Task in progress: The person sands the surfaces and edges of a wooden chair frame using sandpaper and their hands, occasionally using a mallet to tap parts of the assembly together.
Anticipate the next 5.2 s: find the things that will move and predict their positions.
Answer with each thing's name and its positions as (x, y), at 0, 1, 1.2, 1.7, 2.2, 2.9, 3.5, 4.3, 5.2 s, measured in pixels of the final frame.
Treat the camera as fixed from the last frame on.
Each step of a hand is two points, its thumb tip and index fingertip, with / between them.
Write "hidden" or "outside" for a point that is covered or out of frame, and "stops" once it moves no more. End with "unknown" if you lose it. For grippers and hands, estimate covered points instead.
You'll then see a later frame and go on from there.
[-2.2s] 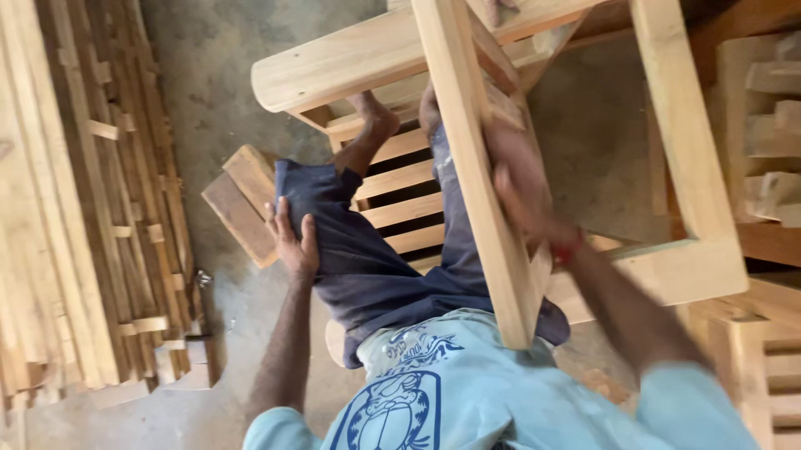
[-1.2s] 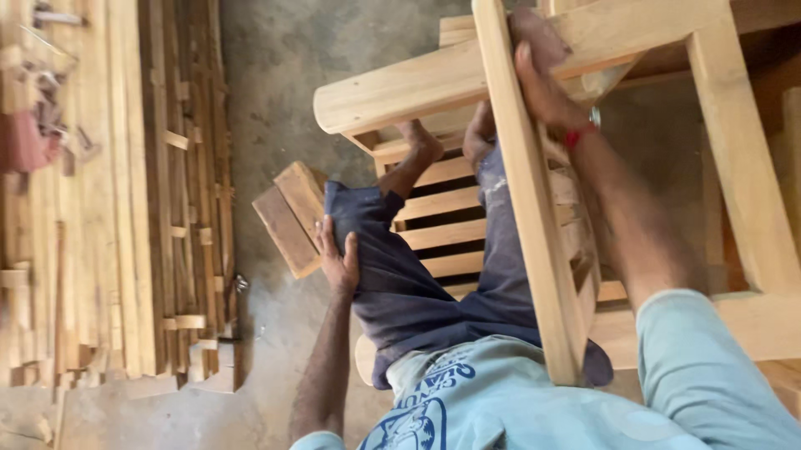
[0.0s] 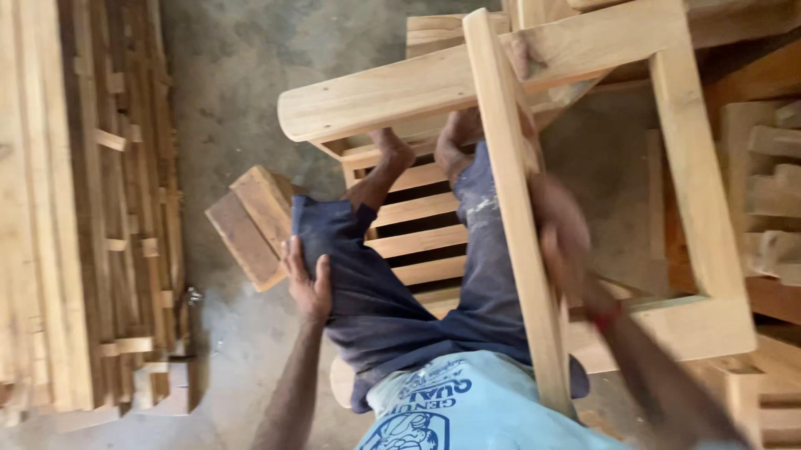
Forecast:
folded reddish-brown sandpaper: (559, 212) (589, 300) (552, 172) (571, 242) (521, 35) (565, 252) (590, 340) (586, 307) (593, 338)
right hand: (564, 238)/(529, 187) (571, 288)/(556, 249) (544, 192)/(530, 162) (563, 259)/(549, 218) (513, 55)/(486, 45) (549, 265)/(535, 216) (575, 348)/(562, 295) (572, 317)/(561, 263) (581, 341)/(563, 287)

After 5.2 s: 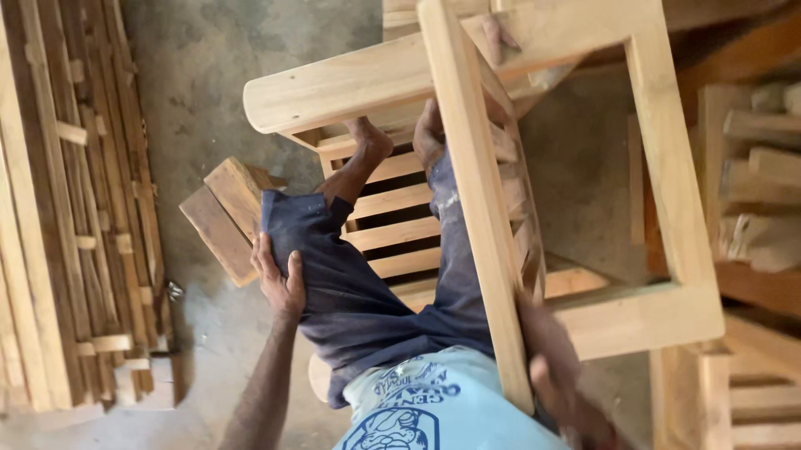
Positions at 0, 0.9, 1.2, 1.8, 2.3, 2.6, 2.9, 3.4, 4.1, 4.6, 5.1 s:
folded reddish-brown sandpaper: (547, 335) (553, 359) (511, 151) (552, 364) (485, 15) (562, 356) (516, 177) (541, 285) (522, 147) (509, 148) (552, 319)
right hand: (535, 338)/(520, 284) (538, 355)/(524, 292) (502, 170)/(484, 130) (542, 373)/(527, 308) (472, 38)/(443, 43) (552, 379)/(537, 325) (506, 177)/(490, 151) (529, 298)/(513, 255) (514, 154)/(495, 122) (500, 150)/(479, 124) (543, 321)/(530, 280)

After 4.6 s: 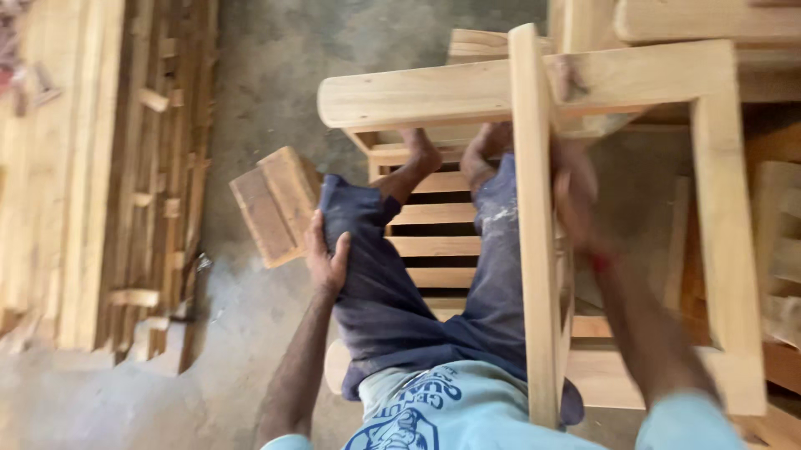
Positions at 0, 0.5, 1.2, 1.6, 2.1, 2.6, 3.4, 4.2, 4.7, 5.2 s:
folded reddish-brown sandpaper: (574, 169) (590, 343) (581, 259) (580, 223) (587, 349) (579, 68) (579, 28) (688, 262) (536, 288) (337, 207)
left hand: (345, 235)/(318, 210) (343, 235)/(314, 212) (339, 238)/(309, 218) (345, 234)/(315, 212) (344, 237)/(314, 217) (342, 236)/(310, 216) (340, 233)/(308, 213) (487, 254)/(452, 208) (496, 299)/(506, 282) (337, 234)/(337, 224)
right hand: (567, 168)/(548, 143) (582, 342)/(572, 301) (585, 273)/(563, 234) (579, 233)/(553, 200) (588, 352)/(578, 298) (547, 83)/(539, 67) (584, 52)/(579, 43) (721, 278)/(697, 250) (534, 319)/(512, 271) (594, 358)/(587, 278)

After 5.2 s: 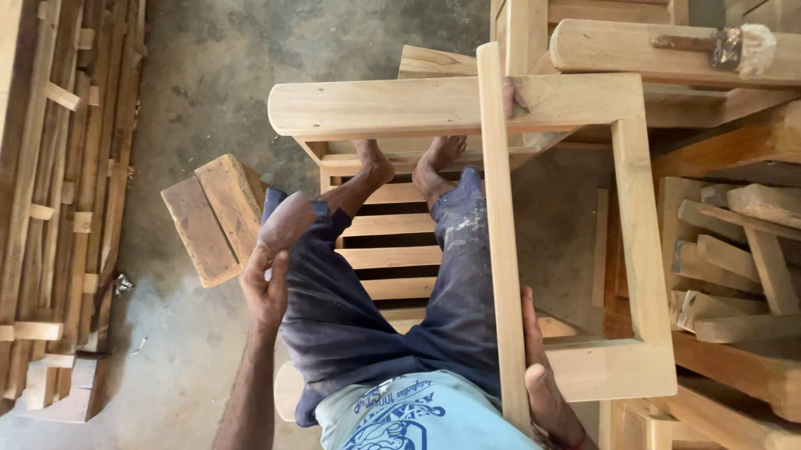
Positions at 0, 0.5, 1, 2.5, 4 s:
right hand: (542, 363)/(530, 288) (515, 100)/(510, 71) (600, 182)/(595, 171) (523, 372)/(524, 314) (528, 228)/(520, 178)

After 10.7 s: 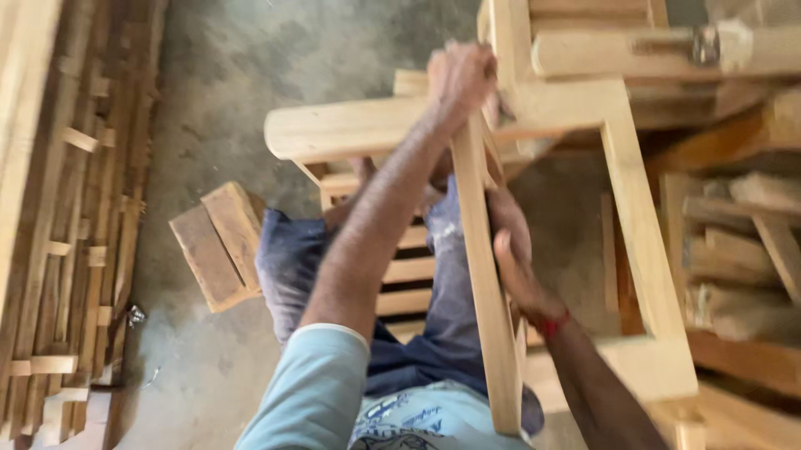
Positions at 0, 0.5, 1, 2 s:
folded reddish-brown sandpaper: (508, 221) (489, 133) (545, 343) (493, 144)
left hand: (493, 67)/(489, 66) (485, 57)/(478, 63) (481, 77)/(471, 82) (479, 57)/(472, 63)
right hand: (503, 233)/(493, 199) (483, 148)/(467, 128) (537, 369)/(522, 312) (483, 153)/(475, 124)

